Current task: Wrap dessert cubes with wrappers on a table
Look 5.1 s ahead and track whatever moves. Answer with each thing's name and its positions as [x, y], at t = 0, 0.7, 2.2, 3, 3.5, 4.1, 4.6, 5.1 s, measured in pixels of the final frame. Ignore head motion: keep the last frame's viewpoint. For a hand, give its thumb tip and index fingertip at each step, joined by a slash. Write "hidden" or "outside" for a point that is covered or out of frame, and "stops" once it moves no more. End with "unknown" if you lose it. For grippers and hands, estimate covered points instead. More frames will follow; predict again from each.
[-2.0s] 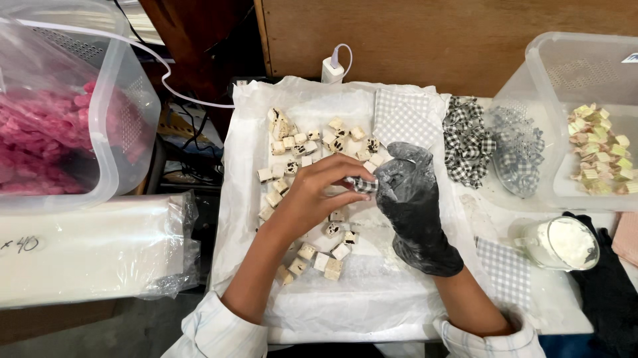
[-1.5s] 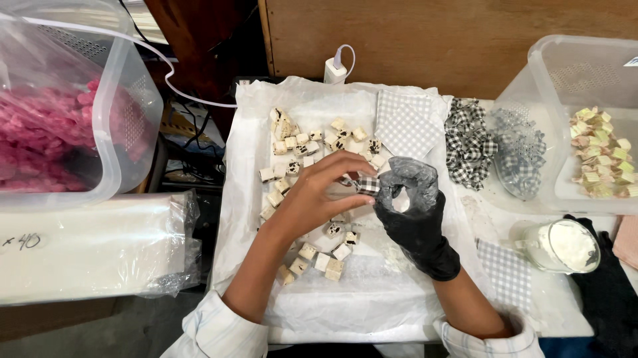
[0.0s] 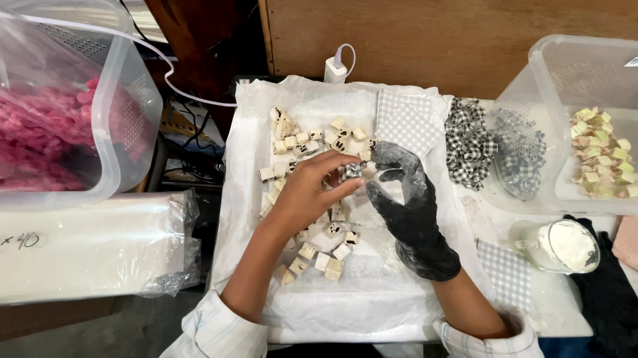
dessert cube in black checkered wrapper: [350, 172] [360, 175] [360, 181] [349, 162] [359, 171] hidden hidden hidden
left hand: [362, 186]/[366, 164] [367, 187]/[362, 173] [364, 189]/[365, 174] [354, 179]/[354, 153] [347, 165]/[350, 143] [327, 139]/[341, 137] [325, 140]/[339, 141] [330, 143]/[344, 142]
right hand: [367, 185]/[381, 164] [373, 181]/[388, 170] [374, 179]/[385, 171] [398, 171]/[388, 152] [384, 179]/[370, 171] [400, 166]/[405, 147] [384, 154]/[402, 147] [394, 146]/[405, 144]

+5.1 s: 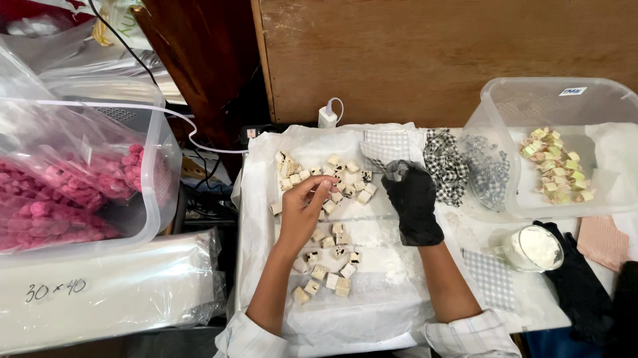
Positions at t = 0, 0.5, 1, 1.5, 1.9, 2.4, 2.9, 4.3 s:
checkered wrapper sheet: [386, 152] [320, 166] [344, 171] [352, 169] [353, 169] [355, 174] [351, 172] [333, 179]
left hand: [328, 182]/[338, 180] [318, 181]/[308, 210] [331, 197]/[339, 194] [332, 200]/[338, 166] [334, 201]/[342, 175] [330, 198]/[343, 184] [333, 203]/[345, 192] [323, 182]/[323, 182]
right hand: [380, 175]/[389, 172] [340, 197]/[340, 188] [321, 199]/[336, 190] [338, 193]/[345, 190] [342, 193]/[348, 192] [340, 192]/[346, 193] [340, 194]/[345, 193] [355, 193]/[358, 172]

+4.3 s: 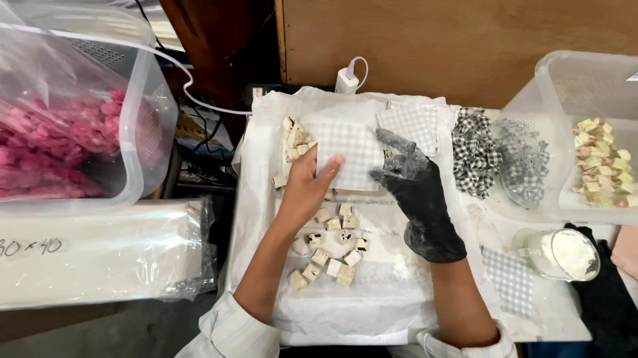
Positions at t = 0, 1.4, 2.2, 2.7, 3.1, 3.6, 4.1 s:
white dessert cube with dark specks: hidden [389, 179] [398, 178] [391, 188] [388, 197] [395, 189] [378, 232]
left hand: [338, 158]/[336, 158] [324, 160]/[329, 163] [323, 161]/[329, 159] [328, 157]/[335, 154] [323, 161]/[329, 162] stops
right hand: [372, 175]/[379, 151] [379, 185]/[387, 163] [387, 184]/[391, 170] [382, 186]/[385, 174] [380, 200]/[383, 187] [389, 188]/[392, 183] [386, 205]/[383, 195]

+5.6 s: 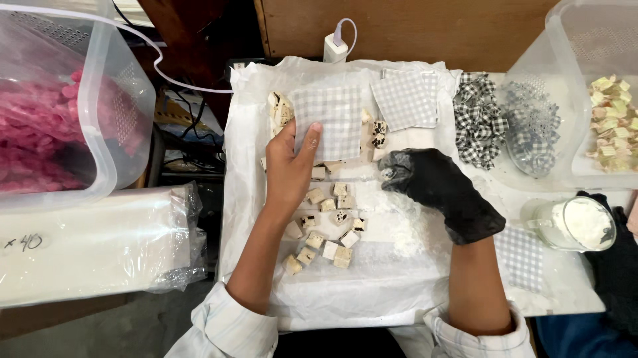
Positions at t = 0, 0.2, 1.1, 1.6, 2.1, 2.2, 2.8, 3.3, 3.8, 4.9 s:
checkered wrapper sheet: [328, 123] [327, 123] [327, 122] [327, 123] [326, 122] [326, 122] [342, 125] [371, 143] [371, 145] [367, 141]
white dessert cube with dark specks: [386, 174] [388, 170] [396, 152] [395, 154] [394, 153] [394, 153] [409, 133] [375, 148] [371, 148] [369, 143]
left hand: [310, 129]/[317, 130] [309, 131]/[316, 131] [312, 128]/[318, 125] [309, 132]/[317, 130] [309, 131]/[316, 127] [309, 128]/[316, 125] [323, 135]/[335, 133] [341, 151]/[359, 152] [336, 154]/[354, 159] [319, 127]/[359, 138]
right hand: [379, 168]/[385, 156] [390, 170]/[394, 159] [400, 144]/[408, 131] [408, 148]/[409, 145] [403, 138]/[410, 138] [408, 133]/[416, 135] [385, 146]/[406, 121] [369, 157]/[402, 134] [362, 148]/[384, 139] [368, 153]/[393, 130]

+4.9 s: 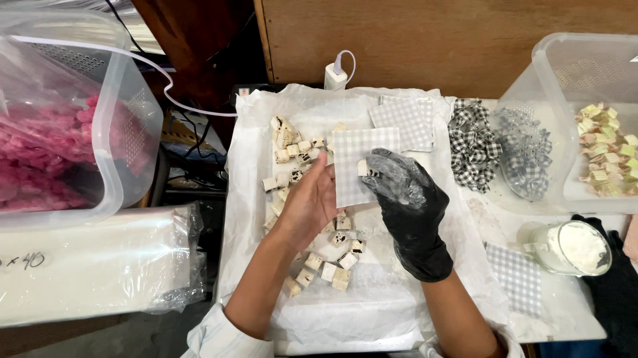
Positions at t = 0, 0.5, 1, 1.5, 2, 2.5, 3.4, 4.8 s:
checkered wrapper sheet: [365, 166] [368, 167] [372, 166] [360, 164] [358, 160] [365, 166] [363, 171] [351, 153]
white dessert cube with dark specks: [367, 168] [365, 171] [365, 174] [371, 170] [360, 176] [367, 174] [365, 176] [345, 157]
left hand: [320, 153]/[357, 163] [344, 174]/[359, 168] [350, 179]/[356, 164] [352, 179]/[358, 170] [344, 172]/[354, 169] [333, 165]/[346, 170] [320, 163]/[346, 172] [334, 166]/[335, 151]
right hand: [366, 178]/[390, 156] [361, 172]/[386, 155] [362, 176]/[384, 162] [361, 172]/[385, 159] [349, 178]/[370, 163] [355, 171]/[381, 155] [357, 179]/[375, 163] [349, 181]/[384, 152]

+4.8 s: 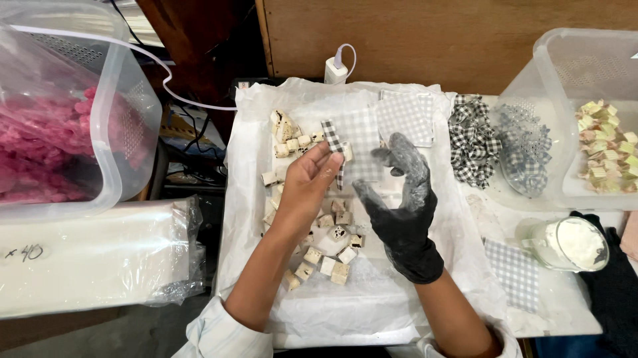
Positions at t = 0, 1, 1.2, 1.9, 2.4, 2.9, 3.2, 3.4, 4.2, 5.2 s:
checkered wrapper sheet: [352, 148] [366, 159] [366, 159] [365, 147] [380, 168] [380, 164] [379, 164] [373, 165] [361, 166] [364, 172]
white dessert cube with dark specks: [346, 152] hidden hidden hidden [379, 170] [380, 164] [379, 165] [373, 166] hidden hidden
left hand: [335, 161]/[336, 146] [354, 175]/[354, 154] [359, 178]/[360, 154] [354, 174]/[354, 143] [371, 181]/[373, 141] [369, 180]/[372, 140] [374, 183]/[375, 145] [374, 184]/[372, 149] [365, 184]/[370, 161] [361, 184]/[364, 158]
right hand: [350, 176]/[386, 147] [374, 175]/[404, 154] [379, 177]/[409, 153] [359, 174]/[391, 141] [369, 173]/[406, 144] [371, 173]/[398, 146] [370, 173]/[393, 147] [370, 169]/[389, 146] [362, 168]/[395, 152] [354, 174]/[379, 148]

